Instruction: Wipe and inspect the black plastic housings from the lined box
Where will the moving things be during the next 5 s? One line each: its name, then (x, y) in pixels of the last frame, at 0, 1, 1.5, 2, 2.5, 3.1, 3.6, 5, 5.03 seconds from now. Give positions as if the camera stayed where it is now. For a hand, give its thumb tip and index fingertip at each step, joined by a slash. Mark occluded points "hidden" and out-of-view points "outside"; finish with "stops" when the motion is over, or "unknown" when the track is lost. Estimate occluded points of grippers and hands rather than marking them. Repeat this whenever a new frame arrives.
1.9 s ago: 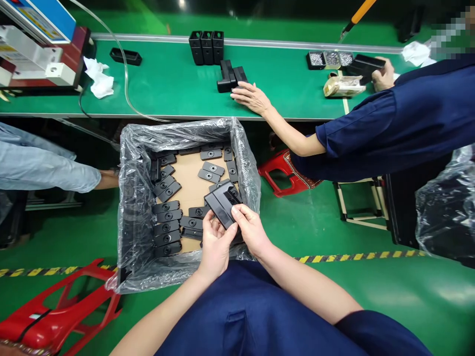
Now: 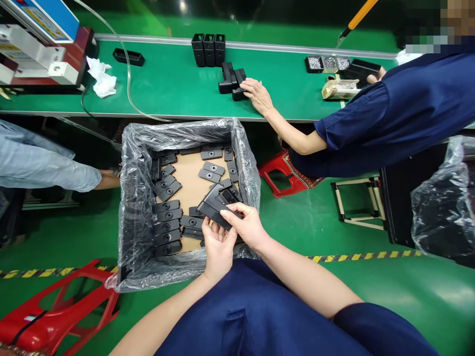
right hand: (222, 212)/(223, 214) (226, 212)/(219, 213) (226, 213)/(219, 216) (224, 219)/(224, 219) (229, 222)/(221, 219) (234, 220)/(225, 218) (230, 219)/(224, 217) (235, 207)/(228, 210) (236, 207)/(229, 210)

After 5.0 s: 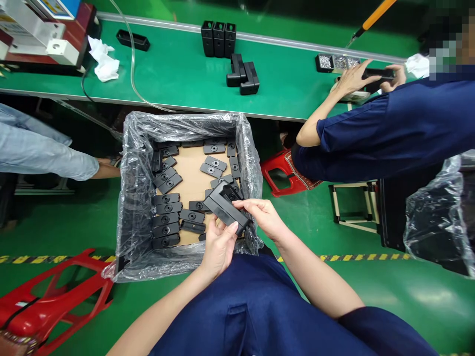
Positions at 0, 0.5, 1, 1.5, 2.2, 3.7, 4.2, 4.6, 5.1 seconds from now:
black plastic housing: (226, 207) (220, 207) (207, 214) (207, 214) (208, 212) (30, 304) (59, 236) (77, 180) outside
left hand: (237, 223)/(226, 209) (236, 222)/(219, 207) (232, 219)/(220, 207) (232, 218)/(222, 208) (230, 218)/(220, 207) (42, 318)/(63, 280) (63, 252)/(87, 229) (76, 194)/(91, 184) outside
right hand: (243, 203)/(234, 206) (235, 203)/(225, 209) (219, 194)/(213, 210) (219, 193)/(212, 210) (221, 193)/(213, 209) (160, 280)/(168, 275) (200, 252)/(200, 248) (171, 232)/(173, 229) outside/(22, 154)

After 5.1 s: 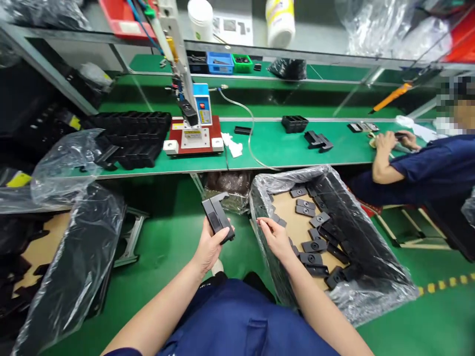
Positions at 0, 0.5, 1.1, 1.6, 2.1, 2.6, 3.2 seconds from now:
black plastic housing: (217, 218) (194, 173) (207, 136) (225, 137) (226, 142) (227, 137) (230, 138)
crumpled white wipe: (235, 149) (235, 149) (238, 142) (227, 142) (229, 146) (256, 147) (231, 139)
left hand: (228, 228)/(221, 217) (200, 175)/(201, 175) (212, 139)/(209, 139) (227, 145)/(225, 141) (229, 152)/(226, 144) (230, 141)/(229, 141) (231, 145)/(230, 142)
right hand: (262, 223)/(257, 221) (242, 152)/(241, 149) (241, 137)/(241, 141) (229, 140)/(228, 139) (229, 143)/(232, 145) (258, 142)/(257, 142) (235, 138)/(226, 135)

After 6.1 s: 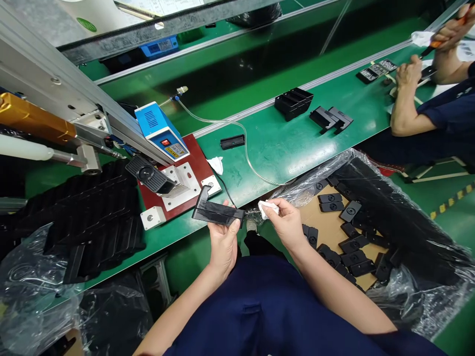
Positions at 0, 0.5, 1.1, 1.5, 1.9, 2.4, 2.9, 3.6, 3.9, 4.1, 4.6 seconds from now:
black plastic housing: (217, 211) (216, 210) (219, 208) (220, 208) (222, 208) (223, 208) (217, 208) (210, 223) (206, 230) (206, 235) (209, 233)
crumpled white wipe: (267, 209) (262, 207) (263, 207) (264, 207) (265, 206) (264, 205) (263, 203) (251, 201) (255, 202) (257, 202) (259, 202)
left hand: (238, 218)/(219, 204) (237, 218)/(220, 205) (237, 217)/(222, 205) (239, 217)/(224, 205) (242, 219)/(227, 204) (242, 217)/(230, 204) (237, 217)/(225, 207) (213, 242)/(220, 222) (194, 251)/(221, 214) (187, 253)/(222, 214) (195, 240)/(226, 236)

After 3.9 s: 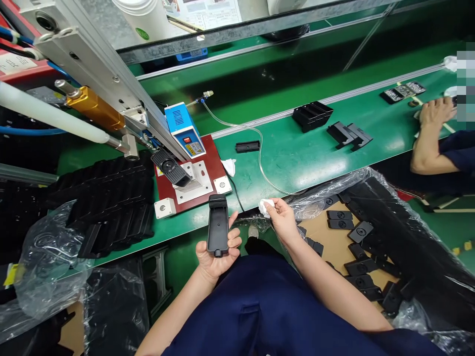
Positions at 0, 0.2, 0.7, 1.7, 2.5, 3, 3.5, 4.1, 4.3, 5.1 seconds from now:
black plastic housing: (217, 225) (217, 230) (221, 228) (226, 237) (232, 225) (240, 229) (247, 233) (246, 226) (242, 225) (238, 210)
crumpled white wipe: (266, 207) (267, 207) (269, 207) (244, 207) (270, 207) (260, 228) (271, 194) (269, 201) (273, 205) (276, 210)
left hand: (206, 243)/(231, 213) (200, 243)/(233, 213) (207, 233)/(236, 234) (209, 243)/(234, 253) (236, 241)/(232, 232) (239, 242)/(240, 221) (248, 248)/(247, 228) (246, 244)/(242, 236) (244, 242)/(236, 237) (253, 226)/(243, 219)
right hand: (264, 203)/(266, 203) (266, 204)/(267, 205) (269, 204)/(270, 204) (250, 211)/(242, 212) (275, 203)/(273, 201) (270, 230)/(264, 229) (269, 194)/(269, 185) (269, 201)/(264, 196) (276, 205)/(271, 200) (281, 212)/(273, 209)

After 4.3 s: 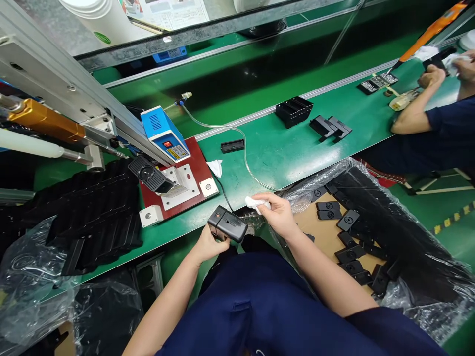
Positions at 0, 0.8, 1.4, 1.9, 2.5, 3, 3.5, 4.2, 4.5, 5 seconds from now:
black plastic housing: (227, 225) (222, 211) (224, 206) (219, 209) (222, 211) (227, 207) (224, 211) (225, 209) (222, 208) (260, 170)
crumpled white wipe: (256, 203) (259, 208) (271, 194) (270, 180) (265, 172) stops
left hand: (230, 243)/(222, 238) (237, 226)/(228, 220) (238, 216)/(228, 215) (234, 216)/(222, 218) (238, 217)/(227, 218) (243, 214)/(234, 216) (241, 214)/(235, 219) (237, 211)/(237, 213) (233, 214)/(234, 212) (238, 217)/(234, 215)
right hand: (256, 203)/(252, 199) (262, 209)/(254, 208) (270, 192)/(271, 189) (268, 175)/(271, 173) (275, 177)/(275, 170) (264, 214)/(258, 217) (264, 208)/(263, 226) (240, 226)/(238, 218) (234, 225)/(233, 215) (269, 180)/(270, 175)

